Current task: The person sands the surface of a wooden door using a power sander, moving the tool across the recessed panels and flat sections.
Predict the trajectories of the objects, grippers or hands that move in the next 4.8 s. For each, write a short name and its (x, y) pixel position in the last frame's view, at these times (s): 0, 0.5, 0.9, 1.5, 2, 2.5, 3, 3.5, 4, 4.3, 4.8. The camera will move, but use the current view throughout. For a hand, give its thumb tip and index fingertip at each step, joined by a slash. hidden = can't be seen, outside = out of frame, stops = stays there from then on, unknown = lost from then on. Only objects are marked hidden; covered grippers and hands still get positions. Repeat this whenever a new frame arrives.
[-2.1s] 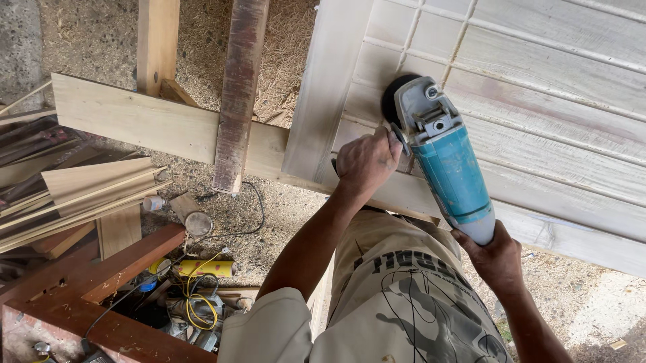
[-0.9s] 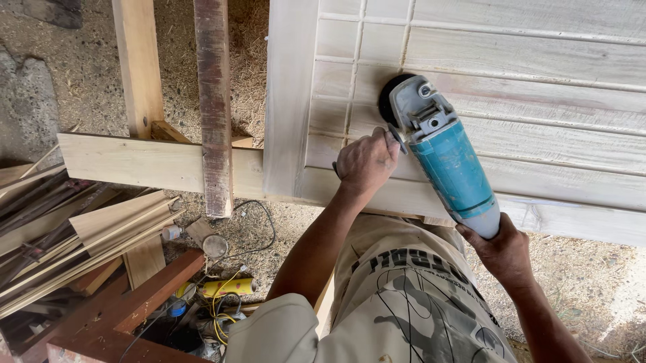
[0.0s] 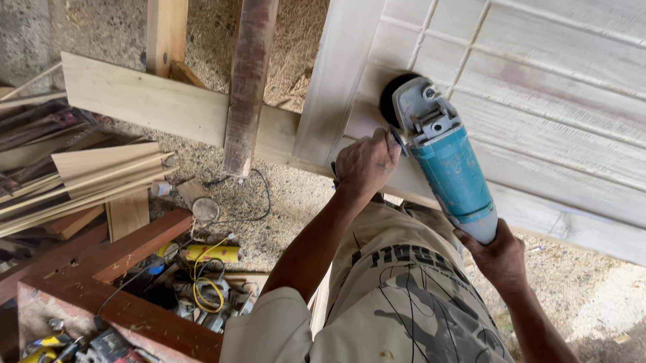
teal and gray power sander: (445, 159) (423, 160) (423, 162) (447, 177) (426, 168) (421, 168) (420, 169) (436, 173) (416, 166) (425, 167) (437, 167)
left hand: (392, 136)/(381, 145) (376, 146)/(366, 149) (372, 144)/(363, 152) (400, 152)/(389, 157) (375, 148)/(368, 157) (370, 149)/(362, 158) (365, 153)/(359, 162) (383, 155)/(376, 165) (363, 152)/(358, 159) (371, 152)/(365, 159) (386, 152)/(377, 157)
right hand: (459, 234)/(483, 225) (444, 233)/(467, 226) (441, 233)/(466, 223) (455, 248)/(477, 240) (442, 241)/(468, 231) (438, 239)/(463, 232) (440, 240)/(464, 229) (453, 245)/(477, 232) (441, 238)/(466, 225) (445, 239)/(470, 227) (454, 239)/(478, 230)

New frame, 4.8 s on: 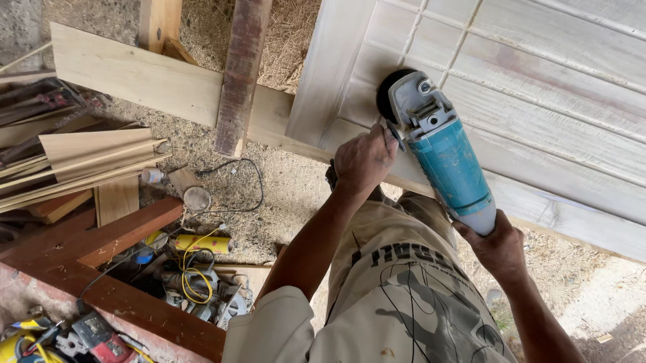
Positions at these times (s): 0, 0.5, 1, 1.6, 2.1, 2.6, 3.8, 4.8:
teal and gray power sander: (442, 153) (427, 153) (426, 151) (425, 141) (448, 144) (446, 160) (435, 189) (457, 200)
left hand: (391, 135)/(381, 141) (373, 134)/(364, 142) (372, 133)/(364, 144) (370, 122)/(362, 132) (398, 114)/(388, 126) (395, 132)/(387, 142) (385, 171)/(376, 179) (408, 184)/(399, 191)
right hand: (457, 228)/(481, 219) (445, 227)/(471, 216) (449, 225)/(473, 212) (446, 214)/(471, 202) (458, 221)/(483, 209) (456, 234)/(479, 226) (449, 258)/(472, 245) (472, 267)/(493, 256)

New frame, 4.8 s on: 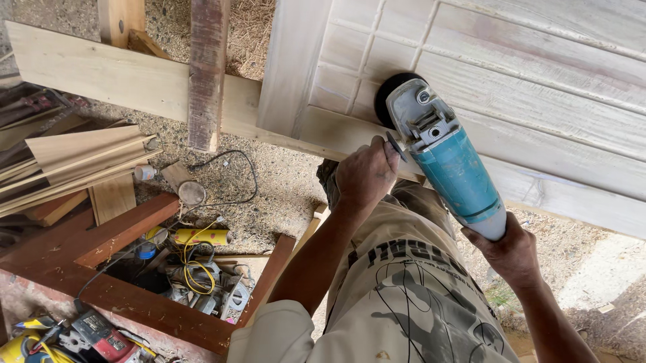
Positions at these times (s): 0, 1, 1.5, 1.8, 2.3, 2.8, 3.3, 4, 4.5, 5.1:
teal and gray power sander: (446, 159) (442, 163) (488, 170) (467, 153) (414, 127) (448, 121) (445, 105) (460, 85) (455, 66) (426, 30)
left hand: (389, 144)/(381, 153) (390, 146)/(381, 153) (448, 141)/(426, 147) (423, 124)/(405, 131) (362, 97)/(352, 107) (401, 79)/(386, 91) (391, 87)/(388, 57) (401, 60)/(401, 36) (388, 42)/(387, 25) (363, 18)/outside
right hand: (467, 232)/(490, 218) (459, 238)/(483, 223) (483, 246)/(504, 235) (464, 231)/(487, 225) (420, 211)/(446, 201) (443, 205)/(470, 197) (439, 193)/(466, 186) (452, 175)/(479, 171) (446, 162)/(473, 159) (429, 128)/(460, 129)

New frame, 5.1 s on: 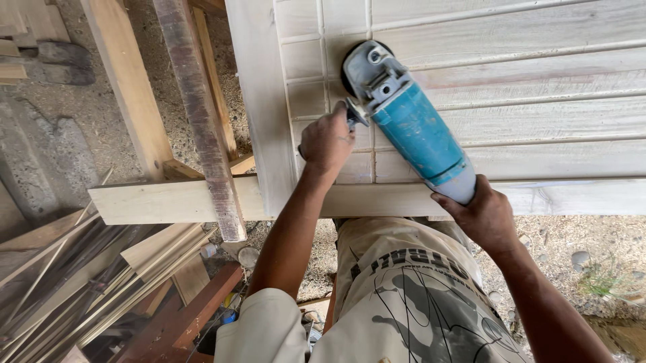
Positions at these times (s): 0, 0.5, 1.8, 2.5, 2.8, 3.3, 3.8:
teal and gray power sander: (408, 121) (451, 120) (419, 106) (482, 103) (438, 92) (405, 80) (535, 80)
left hand: (352, 127)/(343, 112) (384, 115)/(380, 105) (357, 108)/(351, 93) (414, 80)/(413, 74) (371, 82)/(369, 71) (345, 87)/(337, 72) (461, 58)/(466, 46)
right hand: (436, 200)/(467, 189) (466, 203)/(496, 190) (439, 188)/(470, 180) (478, 190)/(503, 183) (448, 179)/(475, 171) (432, 166)/(461, 159) (524, 177)/(550, 174)

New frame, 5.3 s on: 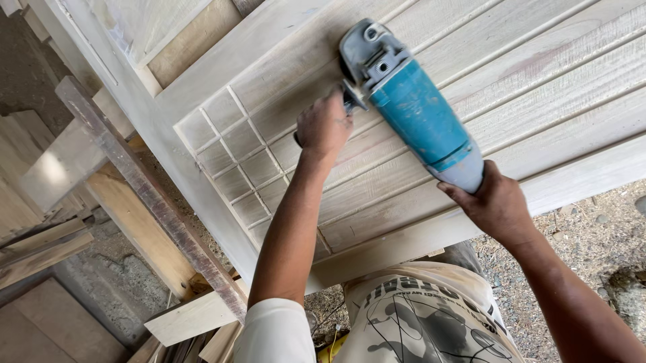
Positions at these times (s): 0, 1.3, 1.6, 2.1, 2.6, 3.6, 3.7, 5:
teal and gray power sander: (410, 103) (359, 127) (378, 109) (444, 78) (347, 117) (283, 147) (292, 143) (401, 84)
left hand: (350, 112)/(341, 96) (308, 141)/(297, 128) (323, 121)/(313, 107) (369, 78)/(367, 62) (292, 134)/(281, 120) (246, 171)/(236, 160) (255, 168)/(243, 156) (342, 113)/(330, 102)
right hand: (444, 189)/(474, 176) (404, 200)/(434, 187) (421, 187)/(453, 173) (469, 171)/(501, 162) (391, 193)/(421, 180) (340, 199)/(367, 176) (347, 198)/(374, 173) (462, 154)/(493, 134)

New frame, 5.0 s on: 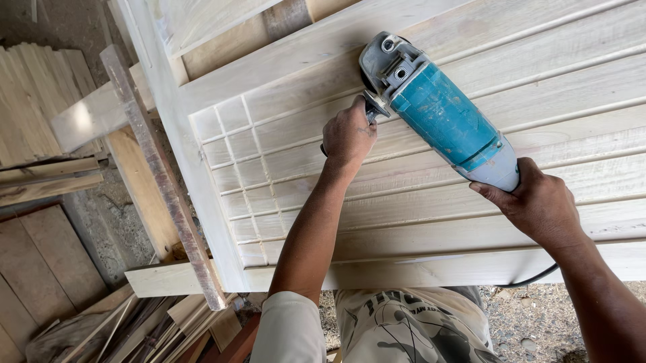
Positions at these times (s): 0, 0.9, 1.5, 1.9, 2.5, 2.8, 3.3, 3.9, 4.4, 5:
teal and gray power sander: (437, 109) (567, 89) (430, 125) (368, 145) (543, 120) (587, 119) (465, 130) (329, 158) (290, 155) (331, 148)
left hand: (373, 122)/(364, 108) (478, 64)/(480, 63) (363, 126)/(361, 110) (321, 151)/(315, 137) (458, 94)/(462, 84) (497, 85)/(500, 80) (391, 115)/(391, 116) (280, 166)/(278, 160) (254, 170)/(247, 165) (288, 164)/(280, 158)
right hand: (478, 191)/(514, 179) (567, 193)/(596, 200) (460, 209)/(486, 197) (406, 217)/(436, 206) (542, 218)/(575, 217) (573, 217)/(599, 227) (485, 215)/(513, 219) (371, 222)/(397, 210) (334, 212)/(358, 201) (377, 210)/(402, 196)

